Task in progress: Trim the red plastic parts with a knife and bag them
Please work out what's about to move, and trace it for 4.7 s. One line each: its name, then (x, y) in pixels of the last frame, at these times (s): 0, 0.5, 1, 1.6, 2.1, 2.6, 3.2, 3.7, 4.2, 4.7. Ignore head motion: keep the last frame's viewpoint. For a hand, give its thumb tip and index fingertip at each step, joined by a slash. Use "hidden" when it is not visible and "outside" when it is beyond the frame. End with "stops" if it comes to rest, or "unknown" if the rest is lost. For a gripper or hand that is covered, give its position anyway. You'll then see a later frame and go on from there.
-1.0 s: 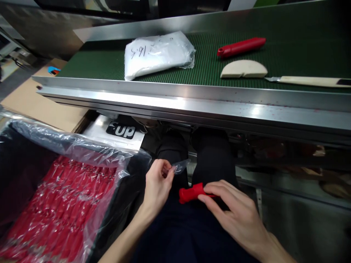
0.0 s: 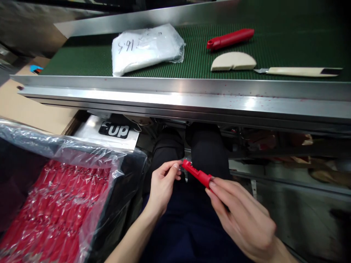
red plastic handle part: (200, 175) (199, 164) (208, 172) (183, 177) (182, 166) (179, 171) (175, 172) (172, 170) (173, 164) (176, 173)
small clear plastic bag: (183, 167) (165, 155) (183, 162) (179, 166) (173, 159) (173, 153) (171, 149) (168, 154) (164, 150) (177, 150)
left hand: (178, 164)/(182, 162) (184, 172)/(186, 170) (176, 161)/(176, 164) (172, 164)/(173, 168) (172, 175)/(175, 177) (161, 169)/(162, 170) (165, 166)/(164, 164) (161, 165)/(161, 165) (158, 160)/(157, 161) (163, 157)/(163, 160)
right hand: (215, 195)/(211, 188) (214, 176)/(214, 171) (220, 191)/(221, 188) (193, 192)/(189, 187) (193, 178)/(191, 178) (191, 180)/(189, 179) (187, 187)/(180, 181) (184, 183)/(178, 179) (186, 177)/(181, 175) (192, 190)/(186, 185)

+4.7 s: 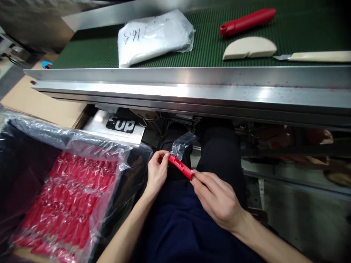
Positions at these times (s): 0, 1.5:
small clear plastic bag: (182, 145) (173, 149)
right hand: (197, 185)/(192, 180) (192, 174)/(187, 173)

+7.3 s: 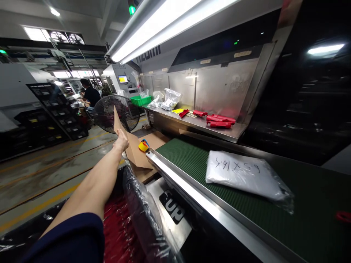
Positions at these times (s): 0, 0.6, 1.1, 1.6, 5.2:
red plastic handle part: (344, 217) hidden hidden hidden outside
brown cardboard sheet: (131, 145) (111, 194) outside outside outside

